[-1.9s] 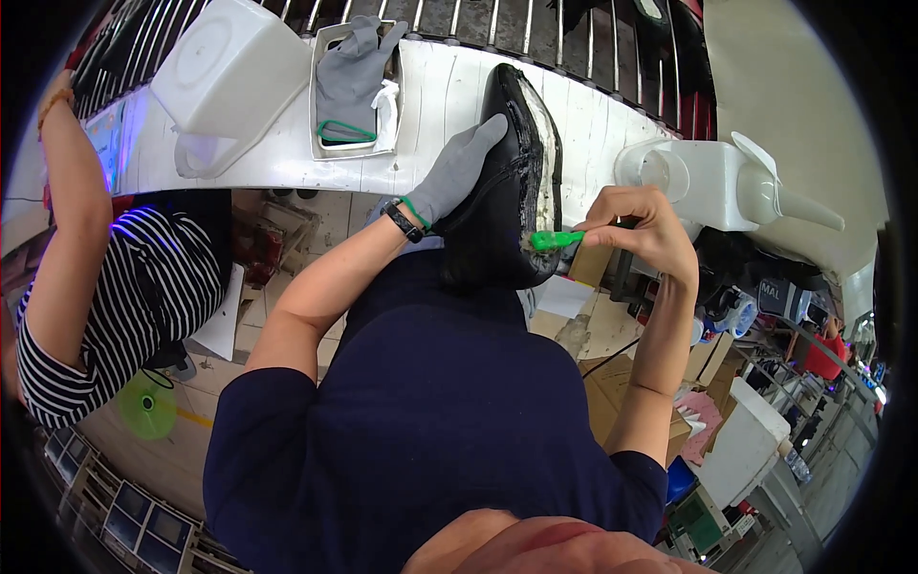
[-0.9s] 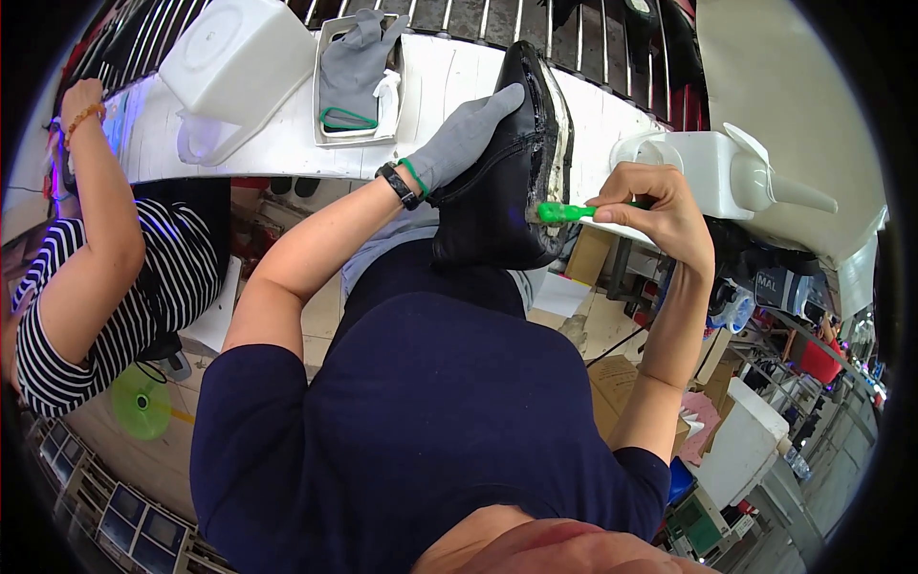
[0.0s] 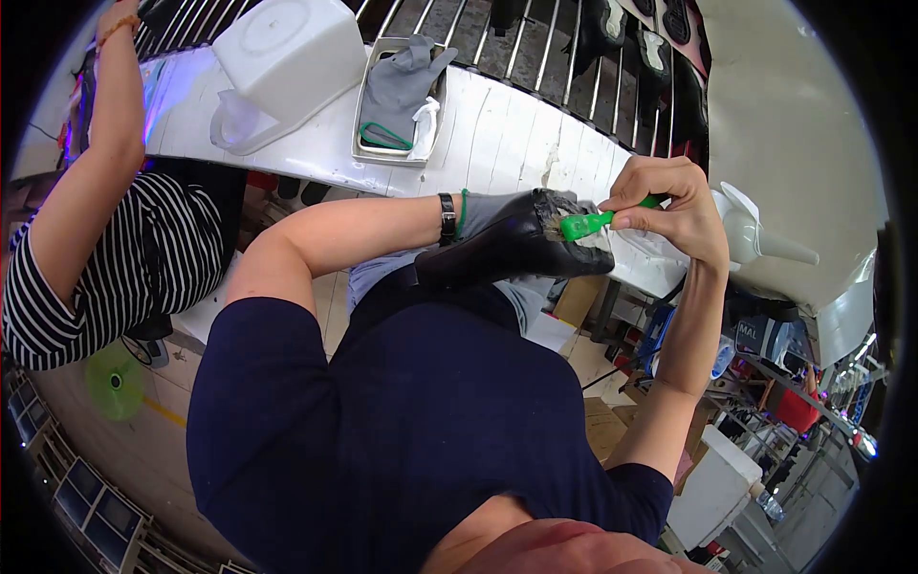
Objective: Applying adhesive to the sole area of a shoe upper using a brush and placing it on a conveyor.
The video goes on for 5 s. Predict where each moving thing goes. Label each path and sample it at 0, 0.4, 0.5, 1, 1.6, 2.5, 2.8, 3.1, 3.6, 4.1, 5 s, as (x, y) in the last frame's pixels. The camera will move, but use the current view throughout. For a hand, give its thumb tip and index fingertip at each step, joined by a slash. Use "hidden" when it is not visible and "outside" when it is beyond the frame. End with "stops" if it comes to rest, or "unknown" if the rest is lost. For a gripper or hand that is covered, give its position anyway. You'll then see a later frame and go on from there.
green brush: (600, 220) (599, 232) (604, 236) (650, 154) (648, 227) (654, 244) (656, 250) (656, 250) hidden hidden (666, 244)
black boot upper: (524, 241) (527, 223) (529, 216) (533, 194) (545, 147) outside outside outside stops
black boot upper: (600, 32) (600, 32) (600, 32) (600, 32) (600, 32) (600, 32) (600, 32) (600, 32) (589, 24) (606, 90) (459, 162)
right hand: (608, 226)/(616, 213) (607, 234)/(611, 218) (609, 242)/(613, 225) (673, 186)/(677, 178) (626, 260)/(643, 238) outside (381, 2)/outside (415, 0)/outside (580, 27)/(611, 47) (684, 130)/(670, 104) (665, 267)/(666, 266)

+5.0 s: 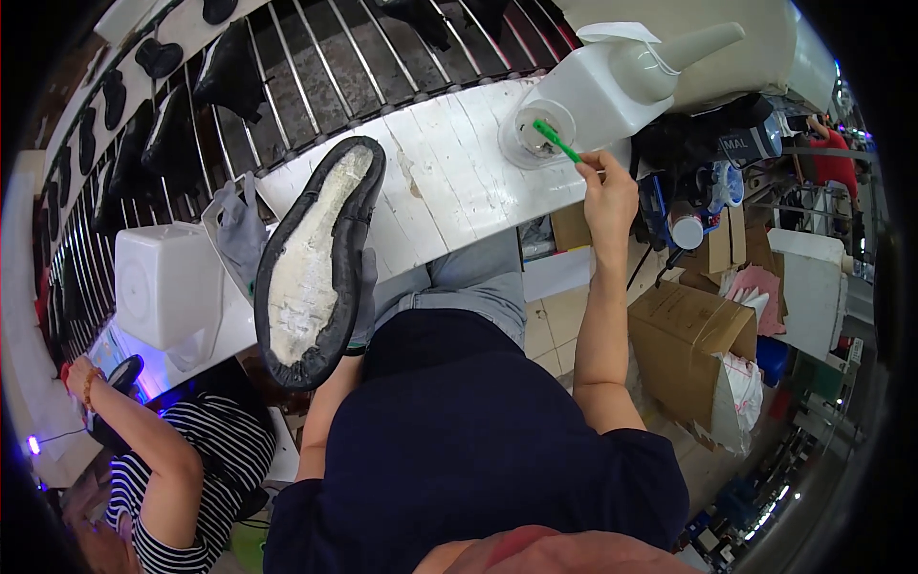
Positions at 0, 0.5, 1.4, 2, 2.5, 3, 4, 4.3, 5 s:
green brush: (562, 145) (547, 146) (452, 258) (431, 218) (431, 145) (425, 163) (402, 349) (408, 311) (360, 242)
black boot upper: (316, 261) (340, 269) (387, 261) (388, 260) (389, 259) (387, 263) (379, 260) (383, 246) (362, 229)
left hand: (370, 252)/(336, 226) (389, 271)/(352, 233) (418, 255)/(346, 243) (414, 258)/(366, 258) (409, 258)/(371, 258) (408, 256)/(359, 255) (423, 280)/(363, 220) (411, 253)/(376, 205) (390, 284)/(366, 191)
right hand: (582, 166)/(585, 163) (564, 159)/(571, 159) (468, 261)/(462, 246) (452, 230)/(454, 222) (453, 156)/(462, 159) (448, 169)/(453, 175) (424, 322)/(425, 311) (430, 298)/(427, 295) (392, 236)/(397, 220)

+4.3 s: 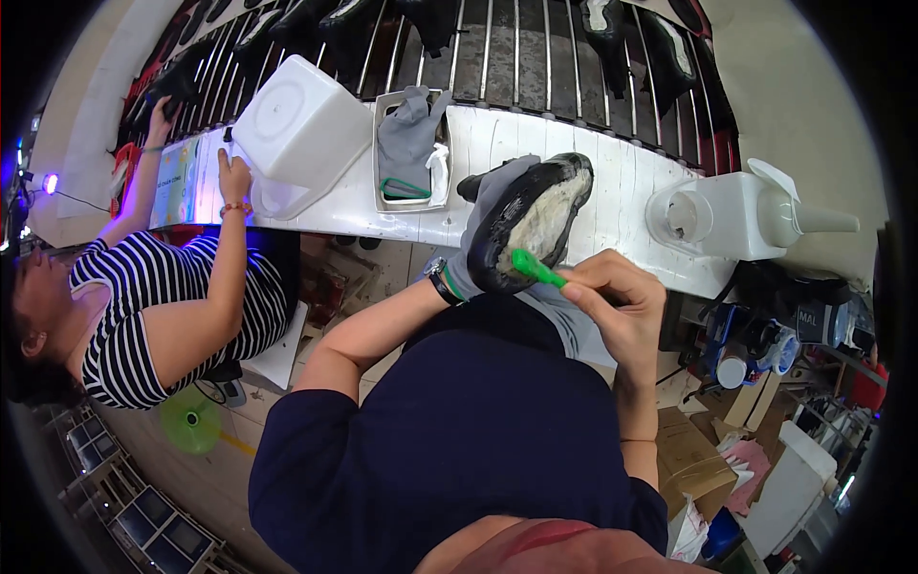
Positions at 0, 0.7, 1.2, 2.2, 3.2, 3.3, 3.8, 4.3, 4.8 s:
green brush: (552, 278) (587, 196) (619, 105) (663, 192) (686, 250) (689, 238) (613, 192) (609, 180) (613, 114)
black boot upper: (528, 222) (546, 194) (546, 159) (527, 140) (508, 199) (511, 204) (531, 202) (547, 206) (558, 198)
left hand: (551, 242)/(540, 187) (540, 251)/(567, 169) (528, 214)/(565, 157) (522, 186)/(532, 109) (465, 140)/(510, 144) (481, 146)/(519, 155) (495, 135)/(532, 146) (516, 148)/(543, 157) (559, 175)/(554, 141)
right hand: (573, 280)/(572, 276) (605, 209)/(619, 201) (637, 124)/(649, 117) (666, 209)/(668, 200) (690, 249)/(687, 253) (690, 250)/(688, 251) (626, 200)/(630, 195) (619, 193)/(625, 186) (629, 128)/(633, 125)

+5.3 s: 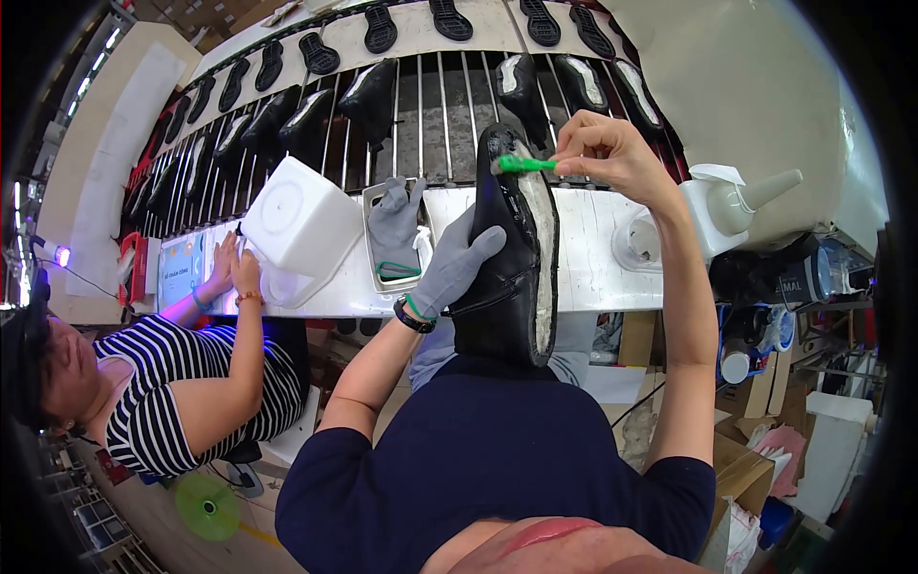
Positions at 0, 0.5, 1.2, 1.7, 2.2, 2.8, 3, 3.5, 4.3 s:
green brush: (545, 165) (558, 217) (561, 285) (554, 264) (562, 280) (554, 254) (553, 247) (592, 225) (553, 222)
black boot upper: (514, 251) (511, 244) (495, 237) (493, 240) (503, 272) (514, 303) (514, 311) (503, 289) (509, 265)
left hand: (503, 228)/(506, 206) (484, 207)/(498, 201) (466, 185)/(480, 188) (461, 183)/(479, 187) (497, 203)/(520, 224) (544, 284)/(557, 270) (547, 281)/(558, 269) (528, 250)/(538, 242) (496, 275)/(503, 244)
right hand: (560, 166)/(565, 162) (574, 226)/(575, 214) (575, 281)/(575, 271) (568, 271)/(570, 260) (574, 282)/(576, 269) (571, 261)/(566, 246) (566, 255)/(563, 239) (608, 224)/(604, 218) (565, 233)/(569, 234)

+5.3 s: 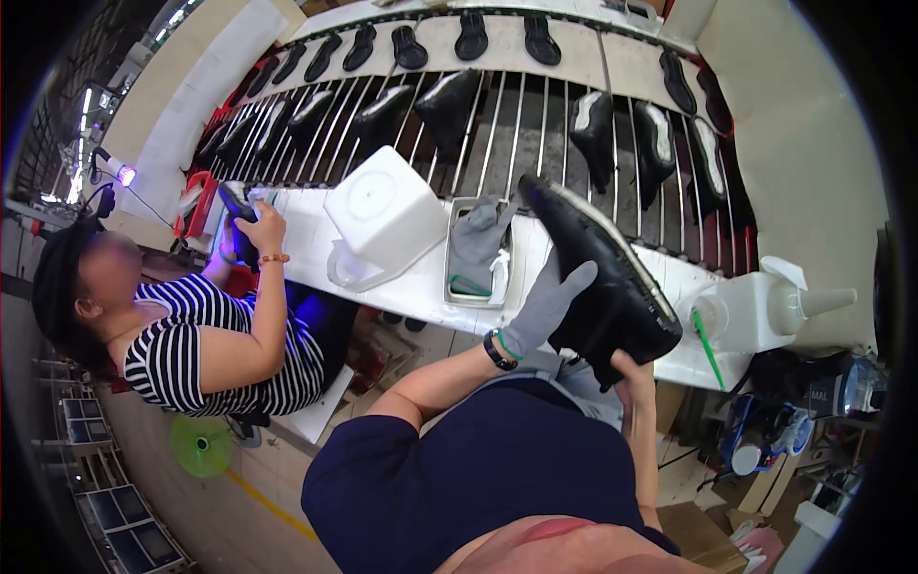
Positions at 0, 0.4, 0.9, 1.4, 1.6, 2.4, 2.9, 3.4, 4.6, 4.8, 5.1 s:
black boot upper: (602, 284) (572, 195) (523, 129) (513, 111) (529, 111) (515, 116) stops
left hand: (586, 263)/(585, 237) (469, 256)/(468, 234) (437, 294)/(436, 311) (440, 296)/(437, 311) (447, 289)/(443, 304) (529, 313)/(527, 319) (629, 350)/(612, 345) (623, 356)/(613, 351) (630, 359)/(621, 354) (633, 358)/(620, 352) (639, 359)/(622, 353)
right hand: (610, 358)/(621, 312) (585, 236)/(597, 212) (524, 162)/(543, 151) (505, 156)/(540, 139) (516, 158)/(539, 141) (580, 270)/(575, 260) (547, 294)/(558, 302) (558, 300)/(560, 290) (566, 299)/(563, 286) stops

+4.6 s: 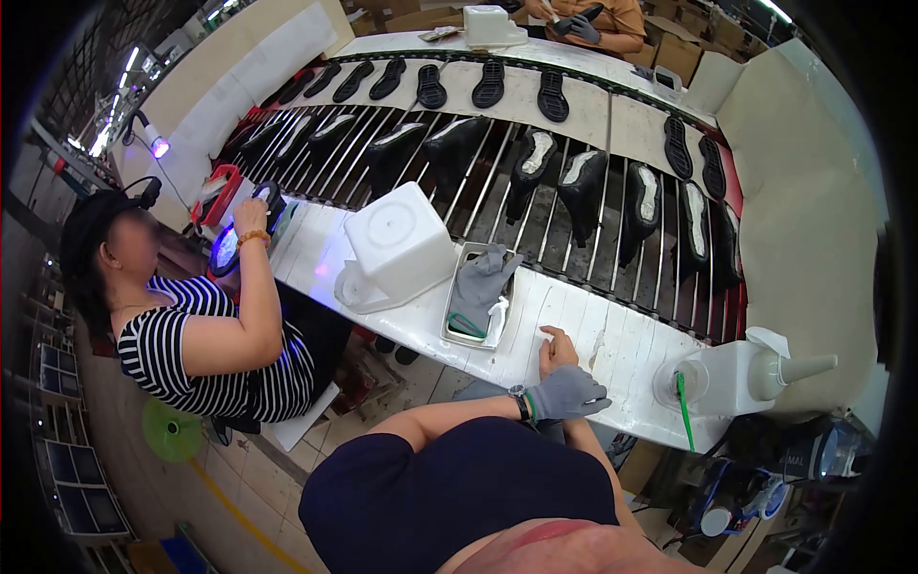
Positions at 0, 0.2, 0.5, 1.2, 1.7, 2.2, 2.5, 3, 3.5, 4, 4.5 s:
left hand: (600, 404)/(592, 399) (603, 404)/(591, 397) (608, 405)/(593, 399) (611, 430)/(603, 420) stops

